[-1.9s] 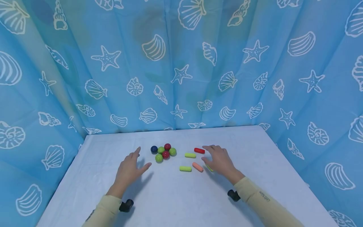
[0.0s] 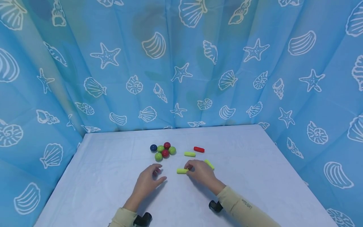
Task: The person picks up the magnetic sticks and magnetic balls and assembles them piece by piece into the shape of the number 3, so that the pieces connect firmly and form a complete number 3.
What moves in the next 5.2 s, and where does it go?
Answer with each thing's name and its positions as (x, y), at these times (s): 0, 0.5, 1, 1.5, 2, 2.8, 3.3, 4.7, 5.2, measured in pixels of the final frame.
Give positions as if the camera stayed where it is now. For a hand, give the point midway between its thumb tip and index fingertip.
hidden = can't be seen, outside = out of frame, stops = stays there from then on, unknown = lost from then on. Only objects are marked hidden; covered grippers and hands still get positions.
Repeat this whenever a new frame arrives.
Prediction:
yellow-green magnetic stick: (183, 171) (181, 176) (178, 179) (175, 182) stops
left hand: (168, 170) (172, 174) (173, 175) (174, 178) (173, 180) stops
right hand: (189, 169) (186, 173) (184, 176) (182, 179) (181, 180) (181, 180) (182, 169) (176, 148) (175, 148)

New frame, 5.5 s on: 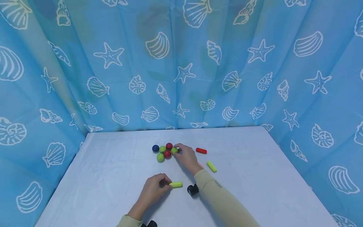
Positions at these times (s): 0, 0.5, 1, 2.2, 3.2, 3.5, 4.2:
green magnetic ball: (174, 151) (175, 152) (176, 155) (178, 162) (180, 170) (181, 172) (185, 177)
right hand: (177, 149) (178, 151) (178, 152) (180, 160) (183, 168) (184, 170) (186, 174)

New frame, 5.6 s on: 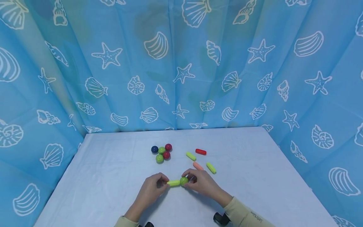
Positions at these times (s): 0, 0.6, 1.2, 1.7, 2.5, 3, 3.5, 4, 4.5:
green magnetic ball: (159, 159) (159, 159) (159, 159) (159, 158) (159, 159) (159, 163) (160, 166) (160, 169) (161, 172)
left hand: (173, 180) (167, 172) (161, 159) (163, 156) (164, 158) (164, 160) unknown

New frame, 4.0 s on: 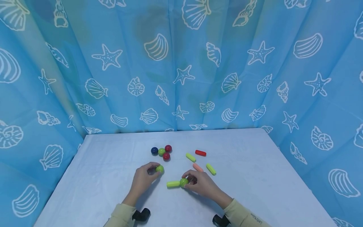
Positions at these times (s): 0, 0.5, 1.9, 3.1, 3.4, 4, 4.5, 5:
green magnetic ball: (160, 170) (161, 173) (162, 182) (162, 183) (162, 183) hidden hidden hidden
left hand: (164, 167) (166, 169) (167, 178) (167, 179) (169, 177) (182, 176) (185, 176) (185, 177)

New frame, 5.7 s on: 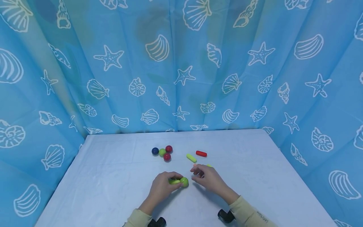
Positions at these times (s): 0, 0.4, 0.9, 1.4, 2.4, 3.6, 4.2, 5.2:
peach magnetic stick: (196, 166) (196, 166) (197, 168) (197, 168) (192, 171) (187, 172) (187, 170) (184, 170)
right hand: (194, 173) (197, 166) (198, 165) (197, 165) (193, 170) (188, 170) (189, 167) (187, 166)

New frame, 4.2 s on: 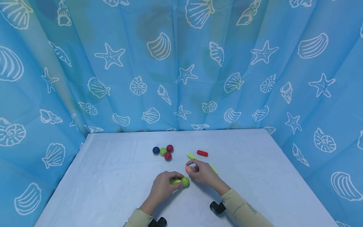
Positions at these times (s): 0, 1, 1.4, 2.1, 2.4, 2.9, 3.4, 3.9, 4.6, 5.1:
right hand: (190, 167) (188, 165) (187, 166) (187, 166) (187, 166) (187, 166) (187, 166) (187, 166) (187, 161) (186, 157)

